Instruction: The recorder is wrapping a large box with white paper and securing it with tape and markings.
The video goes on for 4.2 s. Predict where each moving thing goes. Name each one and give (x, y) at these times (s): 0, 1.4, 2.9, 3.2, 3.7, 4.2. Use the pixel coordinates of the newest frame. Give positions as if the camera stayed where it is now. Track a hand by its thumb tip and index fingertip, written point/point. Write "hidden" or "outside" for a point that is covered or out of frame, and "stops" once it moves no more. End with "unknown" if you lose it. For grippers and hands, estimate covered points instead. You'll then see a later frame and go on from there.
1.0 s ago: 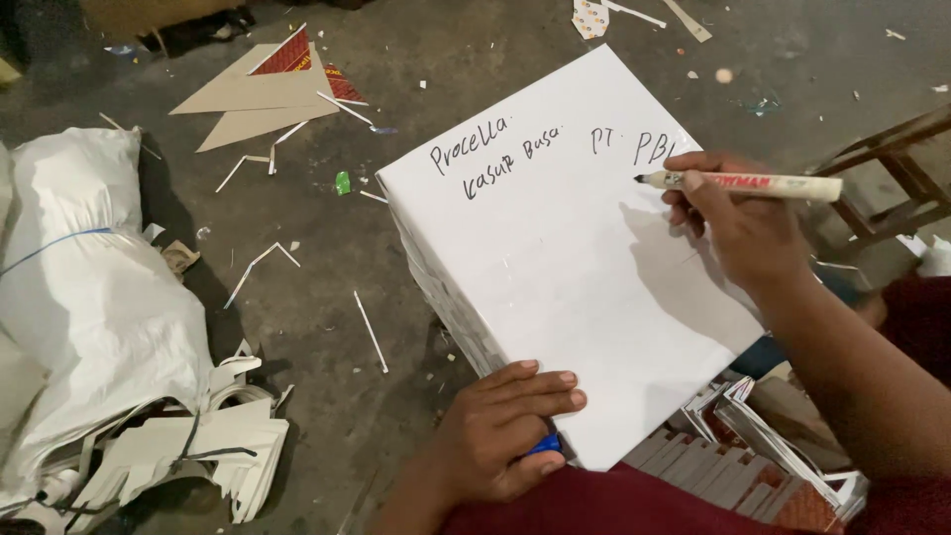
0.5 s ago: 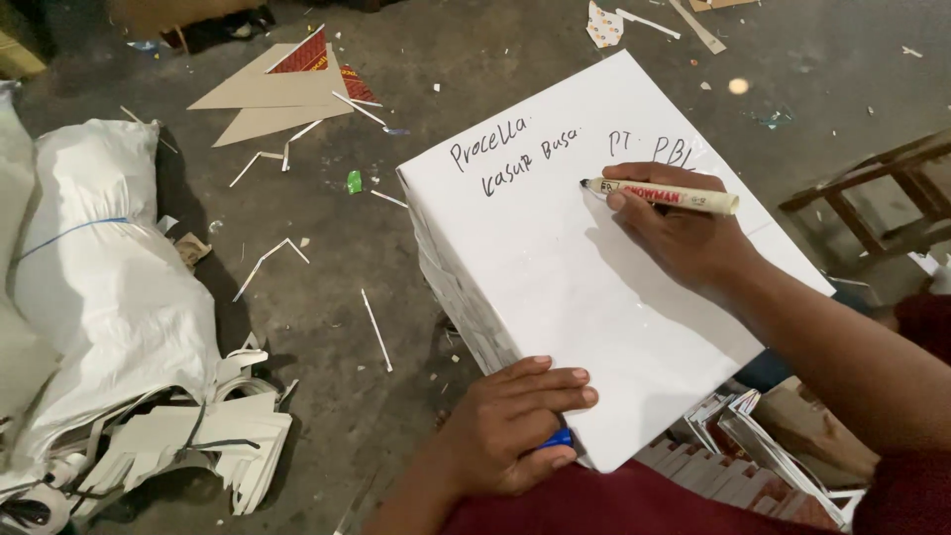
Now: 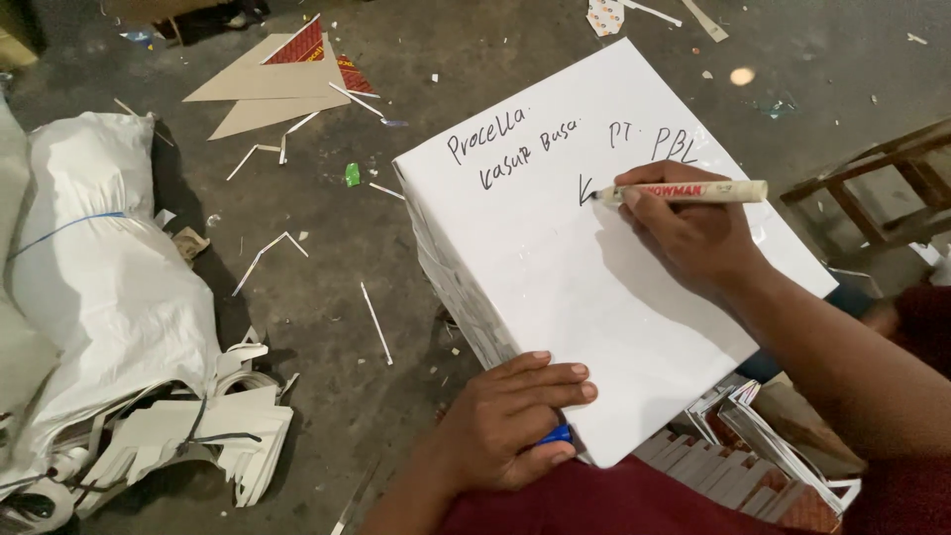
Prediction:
white Snowman marker pen: (679, 192) (777, 184) (751, 397) (745, 394) (785, 404) (708, 475)
blue marker cap: (554, 435) (556, 438) (538, 415) (539, 418) (537, 419) (573, 481)
left hand: (576, 448)/(559, 427) (577, 450)/(548, 436) (566, 425)/(558, 405) (560, 422)/(540, 420) (552, 426)/(538, 419) (594, 507)/(583, 455)
right hand: (625, 200)/(612, 201) (720, 169)/(705, 166) (692, 369)/(687, 348) (695, 362)/(693, 343) (714, 377)/(703, 357) (682, 475)/(651, 452)

